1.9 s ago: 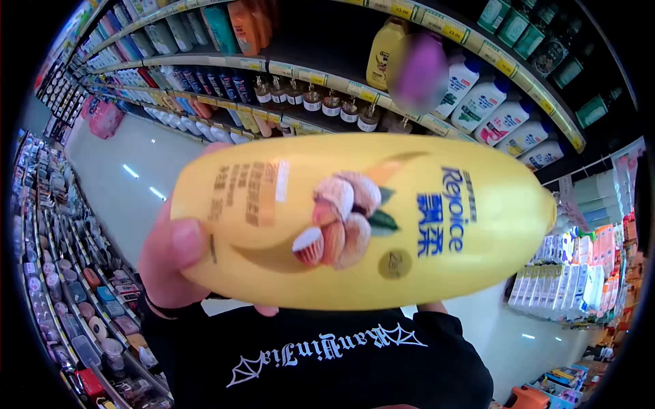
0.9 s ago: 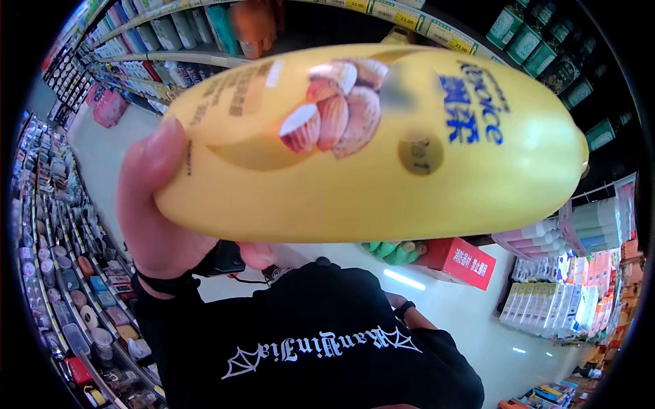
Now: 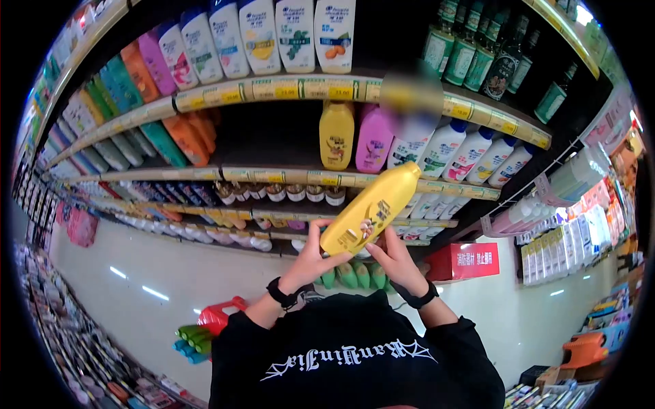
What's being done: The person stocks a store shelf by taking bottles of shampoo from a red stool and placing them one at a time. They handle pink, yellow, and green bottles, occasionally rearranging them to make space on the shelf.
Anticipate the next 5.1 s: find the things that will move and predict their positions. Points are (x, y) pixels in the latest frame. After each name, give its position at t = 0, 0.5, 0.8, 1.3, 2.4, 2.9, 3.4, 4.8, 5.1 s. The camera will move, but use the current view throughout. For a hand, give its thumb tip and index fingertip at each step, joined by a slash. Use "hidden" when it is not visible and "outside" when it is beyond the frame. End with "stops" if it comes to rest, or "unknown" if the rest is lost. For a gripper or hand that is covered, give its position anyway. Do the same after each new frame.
yellow Rejoice shampoo bottle: (370, 211) (360, 179) (346, 161) (345, 154) (337, 138) stops
left hand: (350, 255)/(333, 221) (329, 202)/(334, 172) (317, 174)/(316, 146) (326, 165)/(321, 149) (321, 161)/(321, 145) (323, 164)/(323, 148) (328, 163)/(323, 148) (332, 314)/(310, 286) (335, 364)/(308, 341)
right hand: (366, 246)/(370, 225) (317, 192)/(334, 180) (320, 173)/(338, 163) (320, 166)/(351, 152) (320, 154)/(355, 141) (324, 159)/(356, 144) (337, 170)/(356, 154) (468, 298)/(471, 288) (425, 348)/(428, 338)

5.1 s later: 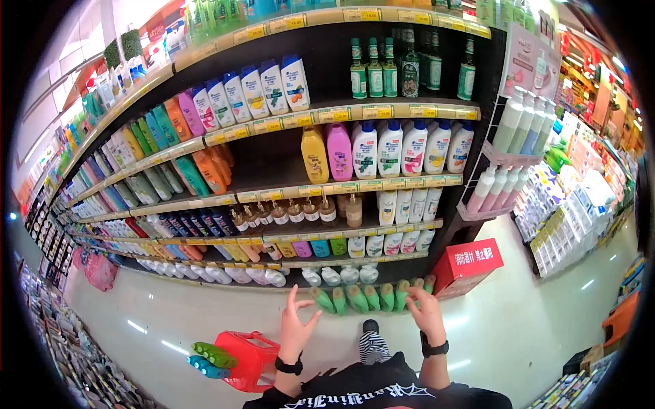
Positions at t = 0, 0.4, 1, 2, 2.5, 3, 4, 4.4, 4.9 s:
green Rejoice shampoo bottle: (223, 360) (223, 360) (223, 360) (223, 360) (223, 360) (223, 360) (226, 365) (226, 365) (196, 375)
left hand: (320, 313)/(294, 285) (302, 359)/(274, 336) (359, 396)/(337, 381) outside unknown
right hand: (407, 301)/(407, 292) (416, 333)/(414, 326) (486, 352)/(484, 345) (437, 381)/(433, 374) outside outside/(223, 408) (215, 362)/(210, 359) (212, 365)/(207, 359) (173, 379)/(169, 364)

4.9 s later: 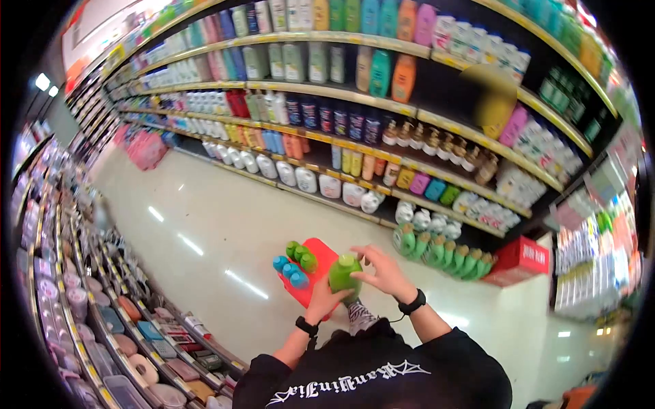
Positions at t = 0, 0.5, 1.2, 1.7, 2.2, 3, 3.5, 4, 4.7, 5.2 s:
green Rejoice shampoo bottle: (345, 276) (403, 300) (504, 281) (533, 270) (529, 237) (482, 108) (475, 105) stops
left hand: (352, 290)/(345, 271) (406, 318)/(404, 302) (498, 308)/(497, 286) (529, 288)/(529, 263) (526, 252)/(522, 233) (486, 123)/(474, 102) (478, 117)/(467, 101) (479, 110)/(473, 102) (481, 118)/(468, 107) (466, 190)/(451, 172)
right hand: (353, 277)/(353, 255) (401, 343)/(409, 318) (504, 310)/(507, 296) (533, 290)/(542, 276) (530, 253)/(538, 240) (484, 119)/(496, 108) (474, 116)/(488, 108) (472, 116)/(484, 111) (489, 127)/(488, 123) (528, 221)/(527, 215)

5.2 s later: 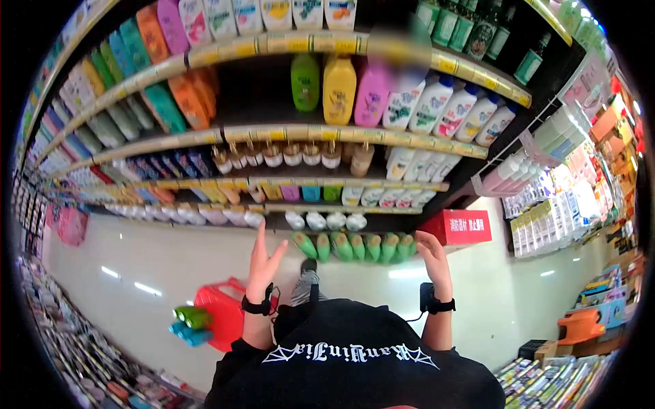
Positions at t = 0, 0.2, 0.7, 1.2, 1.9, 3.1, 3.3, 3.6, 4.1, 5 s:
green Rejoice shampoo bottle: (198, 318) (198, 318) (198, 318) (198, 318) (202, 322) (269, 309) (305, 300) (346, 292) (337, 211) (301, 99)
left hand: (284, 244)/(262, 220) (299, 299)/(276, 276) (267, 360)/(235, 344) (201, 357)/(199, 351) (206, 333)/(199, 326) (271, 327)/(266, 309) (307, 321)/(300, 302) (348, 315)/(337, 292) (341, 255)/(314, 214) (305, 127)/(282, 96)
right hand: (417, 246)/(416, 234) (415, 282)/(414, 268) (354, 316)/(343, 303) (227, 334)/(220, 327) (194, 325)/(187, 322) (267, 322)/(272, 305) (309, 324)/(316, 306) (348, 324)/(355, 305) (344, 239)/(358, 211) (303, 110)/(316, 102)

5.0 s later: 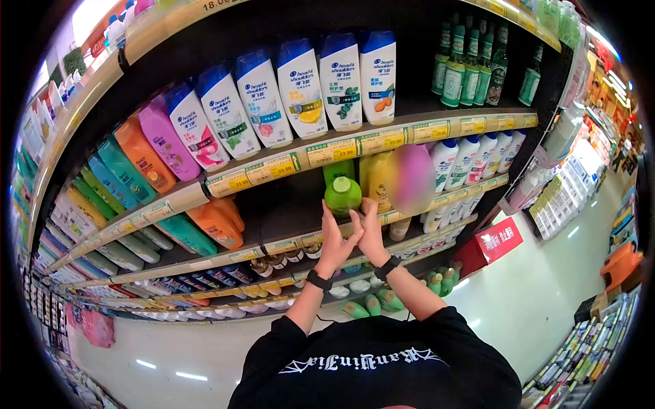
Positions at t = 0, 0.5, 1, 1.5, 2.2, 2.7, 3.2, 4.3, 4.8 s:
green Rejoice shampoo bottle: (343, 197) (341, 189) (342, 185) stops
green Rejoice shampoo bottle: outside outside outside outside outside outside outside outside (320, 400)
left hand: (363, 232)/(324, 201) (356, 224)/(323, 192) (356, 212)/(324, 185) (365, 267)/(329, 239) (418, 376)/(395, 364) outside outside outside (325, 403)/(310, 400)
right hand: (352, 212)/(361, 198) (345, 218)/(361, 191) (341, 212)/(360, 186) (396, 267)/(398, 241) (469, 346)/(467, 332) (406, 398)/(397, 385) outside outside (318, 407)/(313, 400)

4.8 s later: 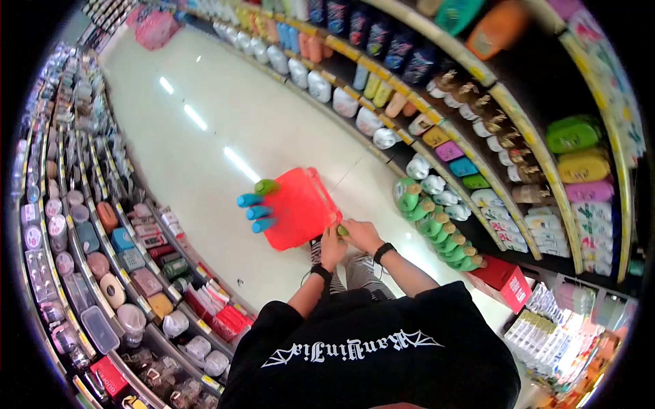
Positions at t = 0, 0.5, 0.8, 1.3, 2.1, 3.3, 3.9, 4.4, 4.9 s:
green Rejoice shampoo bottle: (342, 232) (469, 240) (525, 231) (543, 227) (569, 156) (574, 141) stops
left hand: (345, 239)/(337, 223) (462, 255)/(461, 232) (521, 255)/(526, 233) (543, 247)/(550, 224) (570, 166)/(575, 147) (565, 151)/(565, 129) (561, 161)/(567, 136) (489, 229)/(492, 213) (436, 275)/(433, 257)
right hand: (341, 238)/(344, 226) (496, 257)/(502, 238) (528, 270)/(541, 251) (527, 238)/(552, 233) (559, 155)/(575, 162) (554, 153)/(573, 161) (564, 183)/(577, 182) (540, 276)/(542, 272) (506, 262)/(507, 252)

